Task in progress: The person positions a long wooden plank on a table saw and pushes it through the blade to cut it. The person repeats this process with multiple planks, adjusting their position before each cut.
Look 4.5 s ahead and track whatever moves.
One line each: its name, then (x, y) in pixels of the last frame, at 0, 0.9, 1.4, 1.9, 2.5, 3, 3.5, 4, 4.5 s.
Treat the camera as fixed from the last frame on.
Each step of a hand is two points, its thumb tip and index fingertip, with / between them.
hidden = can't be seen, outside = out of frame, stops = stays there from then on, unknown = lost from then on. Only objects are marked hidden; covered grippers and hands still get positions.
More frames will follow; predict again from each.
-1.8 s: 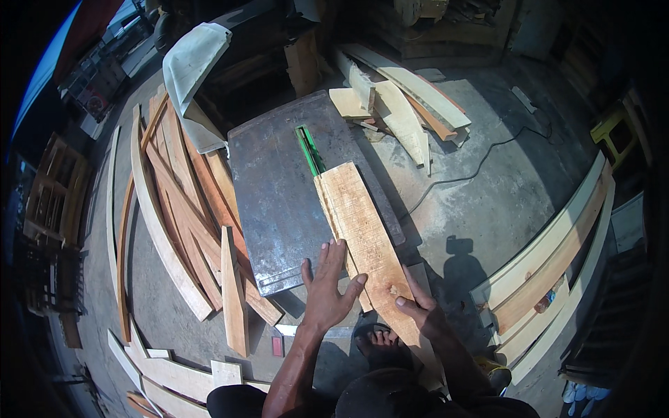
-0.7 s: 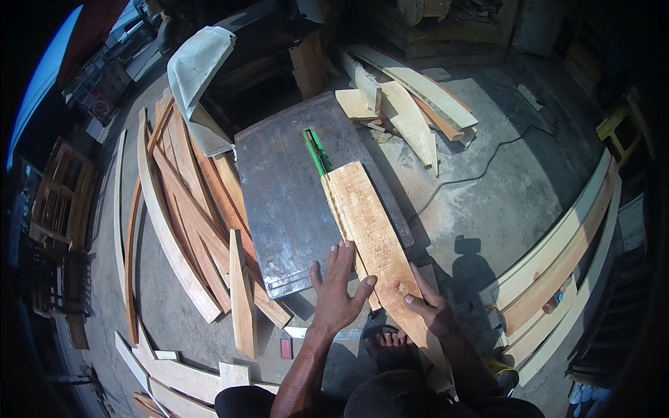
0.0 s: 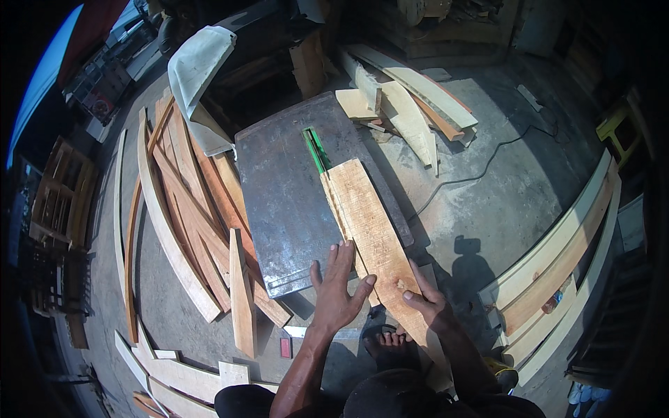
light wooden plank with a knot: (384, 259) (382, 256) (381, 254) (381, 253) (380, 251) (380, 250) stops
right hand: (405, 292)/(409, 263) (404, 290)/(408, 260) (403, 288)/(407, 258) (403, 286)/(406, 256) (402, 285)/(406, 253) (402, 283)/(406, 253) (401, 281)/(405, 251) (399, 279)/(403, 247) (398, 277)/(402, 245)

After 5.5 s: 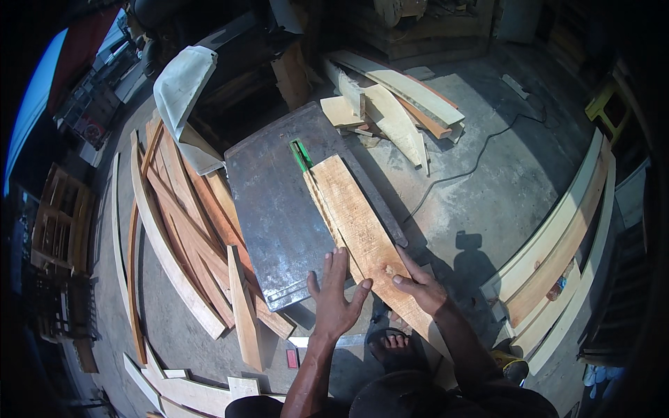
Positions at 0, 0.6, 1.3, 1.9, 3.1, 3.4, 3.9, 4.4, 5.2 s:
light wooden plank with a knot: (372, 249) (371, 243) (371, 242) (370, 240) (369, 239) stops
right hand: (394, 277)/(396, 248) (392, 271)/(395, 244) (392, 269)/(394, 241) (392, 268)/(394, 242) (391, 266)/(394, 236) (391, 265)/(394, 235) (391, 263)/(393, 235) (391, 266)/(392, 237) (390, 259)/(393, 231)

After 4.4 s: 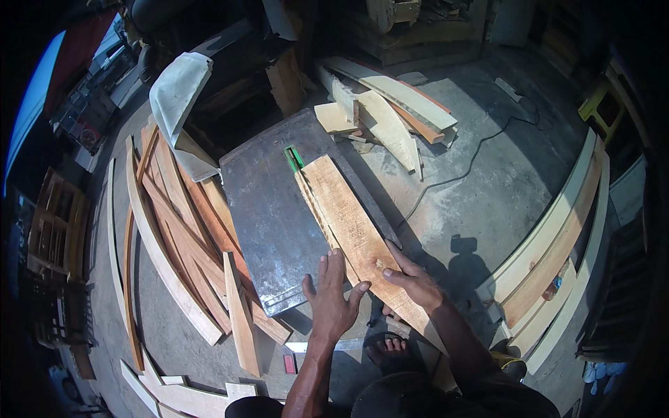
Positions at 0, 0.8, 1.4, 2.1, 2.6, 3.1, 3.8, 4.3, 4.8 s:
light wooden plank with a knot: (363, 246) (363, 243) (363, 242) (363, 242) (363, 241) (362, 241) (363, 241) (362, 242) (397, 285)
right hand: (386, 274)/(387, 245) (385, 267)/(387, 240) (386, 268)/(387, 240) (385, 270)/(385, 241) (385, 267)/(386, 239) (384, 268)/(385, 240) (385, 268)/(384, 240) (385, 269)/(385, 242) (426, 318)/(428, 286)

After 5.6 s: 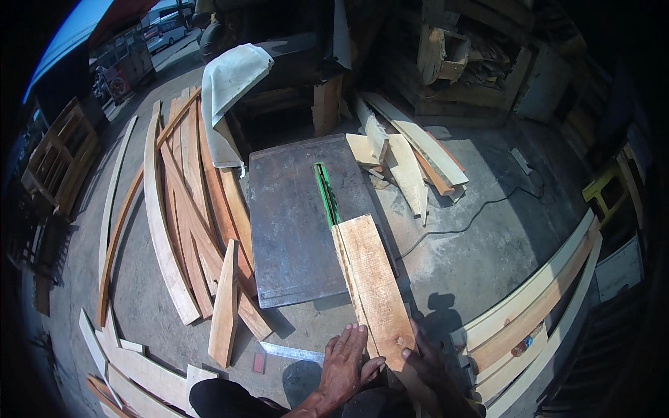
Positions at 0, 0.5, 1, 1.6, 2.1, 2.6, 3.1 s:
light wooden plank with a knot: (382, 311) (394, 334) (383, 291) (378, 283) (380, 309) (374, 305) (373, 299)
left hand: (382, 359)/(363, 329) (385, 363)/(374, 362) (373, 326)/(367, 312) (367, 323)/(365, 301) (373, 327)/(365, 314) (366, 321)/(359, 309) (362, 318)/(357, 307)
right hand: (402, 349)/(408, 320) (417, 367)/(421, 338) (407, 356)/(424, 309) (395, 350)/(409, 306) (400, 345)/(410, 316) (392, 339)/(398, 313) (390, 332)/(397, 306)

